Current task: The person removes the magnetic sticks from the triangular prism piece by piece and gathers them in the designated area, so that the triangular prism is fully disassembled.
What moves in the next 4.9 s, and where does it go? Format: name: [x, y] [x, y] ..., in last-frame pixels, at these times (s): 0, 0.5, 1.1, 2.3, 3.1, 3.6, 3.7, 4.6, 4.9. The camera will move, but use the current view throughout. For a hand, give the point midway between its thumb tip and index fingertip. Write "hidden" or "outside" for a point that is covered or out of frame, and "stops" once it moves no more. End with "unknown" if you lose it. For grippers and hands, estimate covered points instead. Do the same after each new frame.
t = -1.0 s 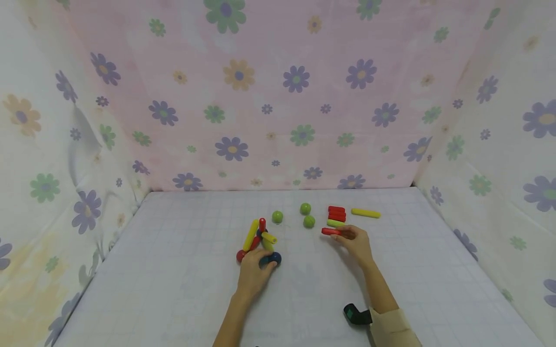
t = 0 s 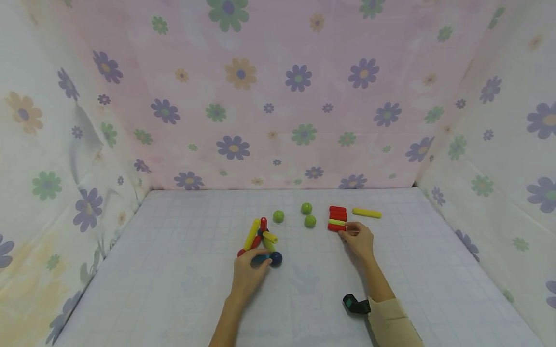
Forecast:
long yellow magnetic stick: [270, 236] [270, 236] [272, 236] [281, 235] [278, 239] [277, 240] [277, 240] [287, 228] [310, 224]
short red magnetic stick: [263, 223] [263, 223] [263, 224] [270, 226] [264, 234] stops
long yellow magnetic stick: [252, 234] [252, 234] [253, 236] [260, 239] [261, 254] stops
dark blue magnetic ball: [261, 232] [261, 232] [262, 234] [266, 237] hidden hidden hidden [262, 247] [263, 248]
dark blue magnetic ball: [275, 258] [275, 258] [279, 257] [287, 257] stops
red magnetic ball: [242, 254] [242, 254] [245, 258] [254, 261] [264, 279] [269, 282] stops
short light blue magnetic stick: [261, 258] [261, 258] [263, 258] [271, 260] [278, 268] stops
left hand: [274, 257] [253, 247] [257, 254] [265, 257] [262, 242] [266, 247] stops
right hand: [349, 228] [344, 229] [309, 233] [290, 237] [290, 238] [287, 237] [287, 237] [298, 228] [323, 225]

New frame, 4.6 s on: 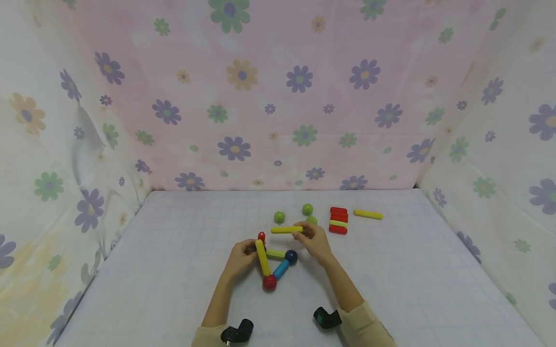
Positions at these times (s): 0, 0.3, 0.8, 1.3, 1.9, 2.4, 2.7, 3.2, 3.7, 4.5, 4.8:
long yellow magnetic stick: [288, 229] [311, 226] [356, 219] [367, 221] stops
right hand: [299, 230] [323, 226] [371, 219] [384, 221] [387, 220] [388, 218] [376, 215] [324, 215] [278, 226] [265, 239] [268, 239]

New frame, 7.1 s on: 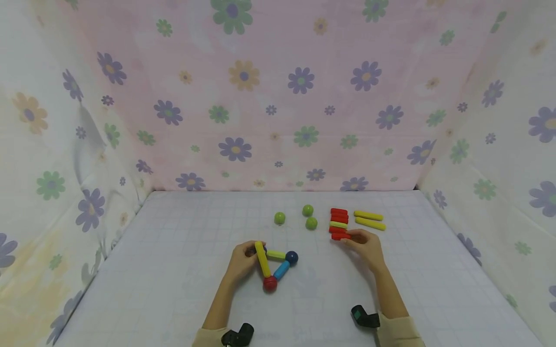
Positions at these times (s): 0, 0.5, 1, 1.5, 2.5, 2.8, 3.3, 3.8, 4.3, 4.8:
long yellow magnetic stick: [262, 259] [262, 259] [262, 259] [262, 259] [267, 254] [268, 249] [268, 247] [278, 249] [284, 254] [287, 259]
dark blue magnetic ball: [264, 250] [264, 250] [264, 250] [263, 250] [268, 247] [274, 241] stops
red magnetic ball: [270, 283] [270, 283] [270, 283] [270, 283] [272, 279] [270, 273] [270, 271] [268, 268] stops
left hand: [268, 250] [268, 250] [267, 250] [258, 250] [275, 267] stops
right hand: [351, 236] [351, 238] [352, 236] [326, 239] [282, 246] [277, 243] [272, 239] [286, 242] [293, 250] [295, 258]

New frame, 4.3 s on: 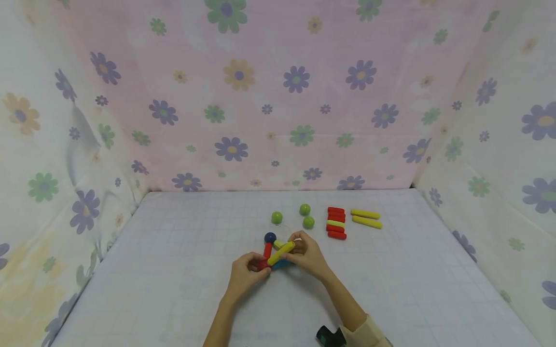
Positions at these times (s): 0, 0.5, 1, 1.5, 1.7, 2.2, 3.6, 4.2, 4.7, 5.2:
long yellow magnetic stick: [281, 254] [284, 258] [287, 254] [293, 252] [307, 247] [348, 235] [367, 226] stops
right hand: [290, 250] [292, 257] [296, 259] [302, 253] [316, 248] [359, 235] [384, 229] [353, 229] [310, 241] [296, 249]

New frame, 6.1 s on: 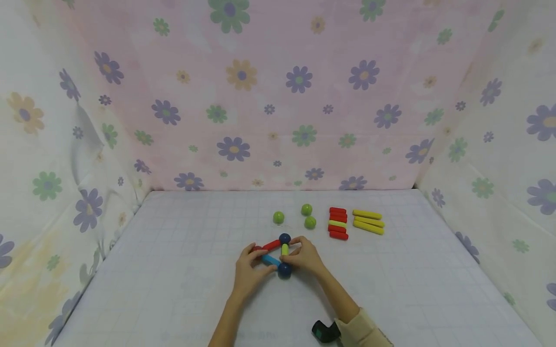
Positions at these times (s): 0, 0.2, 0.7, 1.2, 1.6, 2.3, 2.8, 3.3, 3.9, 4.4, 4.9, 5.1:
short lime green magnetic stick: [285, 251] [285, 250] [284, 250] [289, 250] [292, 249] [293, 253] [294, 254] [303, 248] [335, 244] [338, 240] stops
dark blue magnetic ball: [285, 238] [285, 239] [284, 237] [281, 239] [280, 241] [278, 251] [278, 252] [278, 252] [278, 252] [278, 252] [279, 251] [288, 249]
dark blue magnetic ball: [285, 270] [284, 269] [279, 266] [267, 261] [267, 261] [264, 261] [264, 261] [264, 260] [263, 260] [264, 261] [264, 261] [269, 265]
red magnetic ball: [257, 251] [257, 250] [256, 248] [251, 237] [251, 238] [254, 234] [255, 233] [255, 233] [255, 233] [255, 233] [255, 233] [260, 237]
short light blue magnetic stick: [271, 261] [272, 263] [265, 256] [258, 247] [258, 248] [258, 246] [258, 245] [258, 246] [258, 245] [258, 245] [258, 246] [263, 249]
left hand: [277, 259] [282, 263] [286, 267] [273, 262] [275, 259] [272, 259] [271, 260] [271, 259] [271, 259] [271, 260] [272, 260] [278, 263]
right hand: [291, 253] [290, 253] [292, 252] [295, 251] [297, 251] [300, 253] [300, 253] [312, 249] [346, 246] [350, 242] [342, 239] [318, 242]

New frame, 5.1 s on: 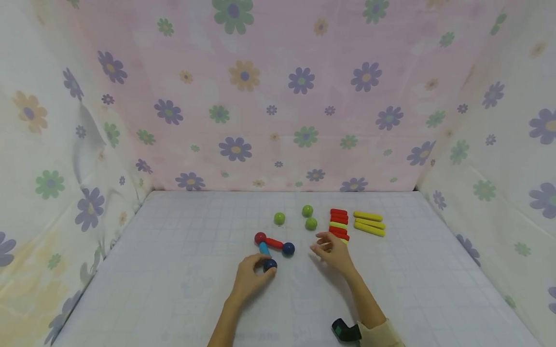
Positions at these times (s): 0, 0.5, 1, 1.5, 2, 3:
dark blue magnetic ball: [288, 250] [291, 249] [293, 253] [292, 252] [296, 249] [291, 226]
dark blue magnetic ball: [270, 266] [280, 272] [282, 279] [288, 280] stops
red magnetic ball: [261, 238] [260, 249] [261, 254] [261, 259] stops
short light blue magnetic stick: [264, 250] [268, 258] [272, 266] [275, 272] stops
short red magnetic stick: [275, 244] [275, 249] [277, 254] stops
left hand: [278, 264] [286, 272] [269, 250] [278, 257] stops
right hand: [319, 243] [292, 250] [292, 254] [292, 255] [295, 249] [295, 226]

